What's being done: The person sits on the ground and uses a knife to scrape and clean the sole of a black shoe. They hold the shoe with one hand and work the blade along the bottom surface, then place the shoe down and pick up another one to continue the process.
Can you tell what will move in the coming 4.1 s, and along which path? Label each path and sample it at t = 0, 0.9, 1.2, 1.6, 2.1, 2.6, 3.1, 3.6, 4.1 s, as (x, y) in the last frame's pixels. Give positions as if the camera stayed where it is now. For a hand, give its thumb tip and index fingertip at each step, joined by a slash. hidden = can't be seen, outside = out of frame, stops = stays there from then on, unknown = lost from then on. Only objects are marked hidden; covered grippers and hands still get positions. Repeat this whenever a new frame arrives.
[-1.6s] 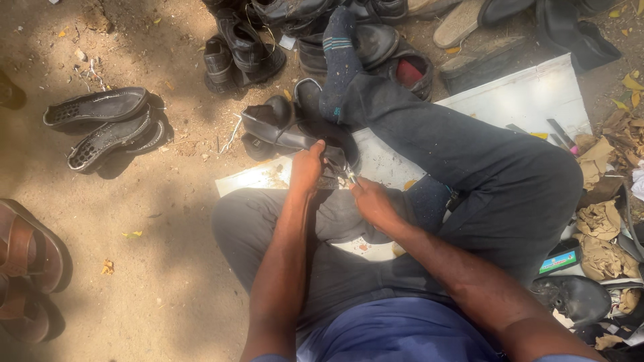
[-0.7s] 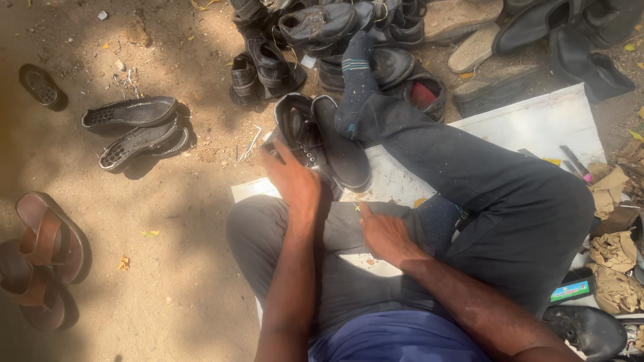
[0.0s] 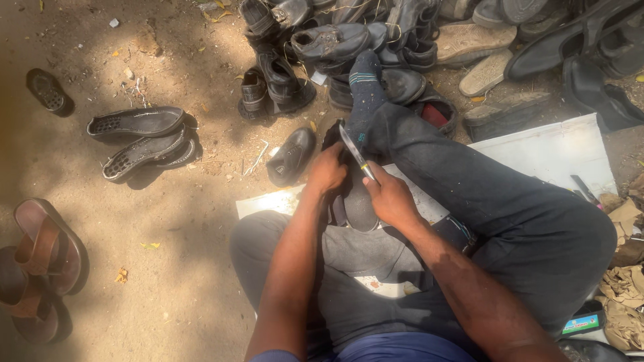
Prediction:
knife: (357, 156) (355, 173) (354, 184) (350, 188) (357, 209) (356, 211) (354, 211) (361, 206) (352, 189)
black leather shoe upper: (337, 161) (324, 148) (323, 149) (319, 150) (316, 149) (317, 152) (311, 154) (334, 163) (320, 163)
left hand: (340, 162)/(337, 141) (339, 147)/(332, 154) (337, 147)/(330, 154) (334, 146)/(330, 151) (333, 146)/(329, 149) (332, 146)/(327, 146) (329, 152)/(311, 144) (335, 190)/(319, 176) (339, 187)/(312, 181)
right hand: (366, 181)/(367, 163) (361, 187)/(362, 183) (357, 191)/(359, 181) (356, 199)/(358, 186) (363, 220)/(362, 207) (363, 221)/(362, 212) (364, 222)/(363, 211) (370, 221)/(368, 211) (361, 207)/(360, 202)

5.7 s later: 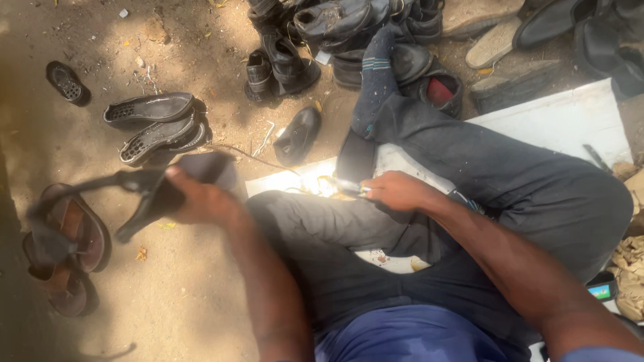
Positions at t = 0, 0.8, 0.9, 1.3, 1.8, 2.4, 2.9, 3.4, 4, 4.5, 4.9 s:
knife: (350, 187) (383, 180) (378, 168) (379, 181) (374, 175) (380, 191) (390, 171) (405, 157) (376, 173) (382, 154) (382, 184)
black rubber shoe sole: (355, 161) (355, 161) (355, 161) (358, 165) (351, 163) (363, 131) (353, 160) (315, 180) (26, 97) stops
black lace-up shoe: (285, 63) (285, 63) (285, 63) (285, 63) (285, 63) (285, 63) (285, 63) (285, 63) (281, 57) (325, 155) (334, 156)
left hand: (198, 163)/(181, 167) (529, 316)/(556, 260) (432, 200)/(425, 171) (358, 172)/(343, 162) (352, 174)/(335, 156) (366, 180)/(363, 171) (372, 179)/(352, 166) (288, 187)/(290, 199) (302, 76)/(283, 58) (317, 183)/(310, 179) (328, 170)/(328, 168)
right hand: (373, 187)/(366, 179) (396, 199)/(392, 188) (401, 197)/(399, 187) (393, 194)/(393, 198) (387, 190)/(383, 193) (392, 207)/(390, 198) (400, 191)/(396, 180) (416, 182)/(414, 164) (387, 191)/(385, 175) (395, 178)/(391, 161) (398, 204)/(393, 194)

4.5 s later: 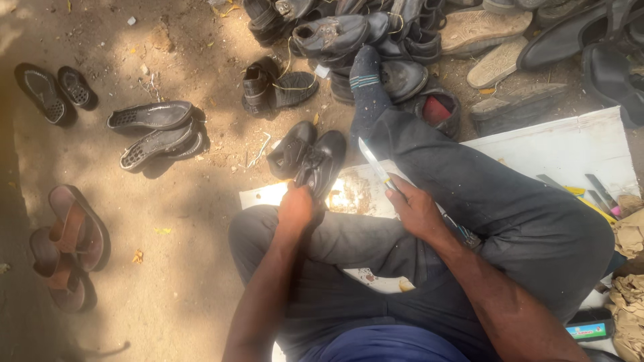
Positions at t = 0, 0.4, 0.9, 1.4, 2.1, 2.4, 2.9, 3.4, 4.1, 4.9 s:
knife: (377, 167) (377, 197) (346, 187) (343, 192) (346, 198) (346, 199) (370, 229) (370, 227) (371, 225) (372, 201)
black lace-up shoe: (322, 166) (332, 166) (331, 167) (331, 168) (334, 170) (338, 173) (357, 183) (363, 190) (362, 188) (357, 177)
left hand: (314, 193)/(308, 189) (326, 180)/(326, 177) (331, 191)/(332, 183) (334, 196)/(330, 190) (332, 182)/(328, 178) (340, 190)/(338, 183) (362, 195)/(364, 189) (367, 197)/(371, 192) (356, 213)/(361, 198) (363, 175)/(357, 173)
right hand: (389, 191)/(386, 174) (392, 218)/(388, 207) (358, 199)/(363, 192) (357, 213)/(360, 202) (351, 208)/(349, 212) (349, 209)/(349, 219) (370, 243)/(369, 243) (366, 241)/(362, 239) (372, 240)/(371, 248) (377, 213)/(376, 217)

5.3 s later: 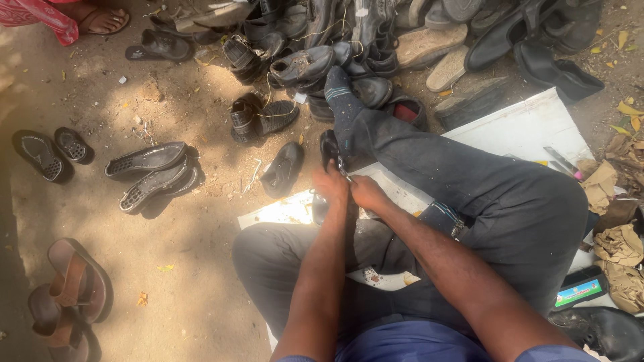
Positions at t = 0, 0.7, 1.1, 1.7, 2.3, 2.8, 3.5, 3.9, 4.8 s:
knife: (347, 176) (355, 200) (356, 215) (361, 177) (362, 202) (359, 234) (351, 206) (357, 172) (366, 169)
black lace-up shoe: (331, 161) (327, 177) (324, 177) (329, 175) (331, 175) (328, 178) (325, 181) (328, 169) (321, 177)
left hand: (332, 161)/(328, 167) (322, 161)/(324, 158) (321, 158)/(317, 157) (345, 169)/(328, 168) (339, 169)/(326, 170) (328, 168)/(330, 170) (319, 173)/(318, 172) (331, 166)/(318, 147) (347, 162)/(337, 160)
right hand: (351, 182)/(349, 187) (360, 208)/(360, 208) (368, 230)/(366, 230) (368, 187)/(373, 194) (367, 214)/(368, 218) (364, 251)/(368, 253) (352, 224)/(352, 223) (364, 191)/(366, 174) (371, 192)/(378, 177)

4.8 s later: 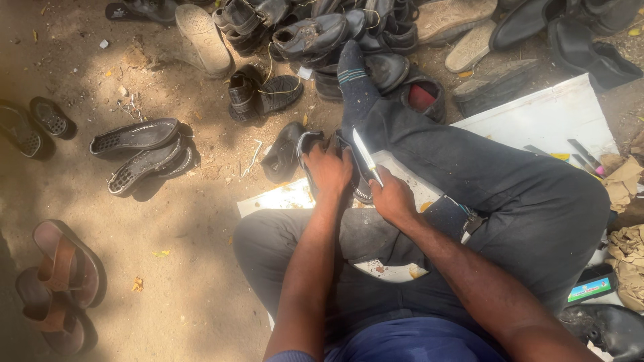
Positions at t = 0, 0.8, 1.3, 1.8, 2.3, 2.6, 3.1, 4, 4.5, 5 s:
knife: (366, 157) (368, 170) (371, 179) (337, 142) (344, 158) (353, 172) (347, 208) (387, 191) (381, 176) (368, 180)
black lace-up shoe: (318, 163) (323, 170) (317, 162) (314, 159) (316, 159) (316, 159) (318, 166) (369, 183) hidden hidden
black sole with white stitching: (360, 179) (360, 179) (360, 179) (360, 179) (360, 179) (360, 179) (360, 179) (360, 179) (337, 171) (63, 155)
left hand: (346, 148)/(335, 145) (430, 162)/(424, 147) (334, 147)/(327, 148) (330, 146)/(327, 146) (329, 146)/(325, 147) (329, 145)/(325, 150) (310, 142)/(310, 143) (382, 171)/(368, 159) (323, 172)/(323, 173) (285, 147)/(275, 148)
right hand: (371, 181)/(378, 165) (380, 204)/(384, 194) (375, 189)/(373, 181) (348, 155)/(349, 153) (351, 167)/(353, 161) (360, 183)/(362, 178) (359, 213)/(358, 206) (386, 200)/(387, 186) (393, 195)/(391, 180) (379, 196)/(377, 185)

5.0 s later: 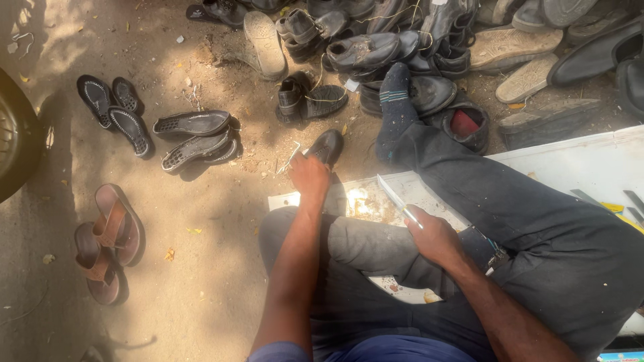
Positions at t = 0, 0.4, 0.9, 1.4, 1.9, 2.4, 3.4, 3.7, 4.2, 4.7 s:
knife: (399, 201) (396, 202) (410, 195) (401, 202) (368, 181) (368, 186) (379, 209) (381, 206) (397, 226) (398, 224)
small black shoe: (322, 152) (327, 153) (360, 178) (368, 174) (364, 176) (361, 175) (365, 174) (373, 183) (387, 194) (391, 196)
left hand: (322, 156)/(313, 155) (320, 162)/(312, 154) (353, 194)/(353, 189) (363, 190)/(363, 186) (363, 191)/(363, 188) (359, 192)/(361, 187) (363, 186)/(360, 181) (374, 191)/(372, 186) (395, 199)/(394, 197) (395, 198)/(395, 196)
right hand: (408, 220)/(407, 208) (406, 221)/(405, 212) (419, 219)/(419, 204) (413, 223)/(415, 206) (383, 204)/(382, 186) (389, 212)/(385, 193) (384, 221)/(383, 215) (382, 223)/(379, 224) (394, 239)/(396, 240) (391, 233)/(390, 236)

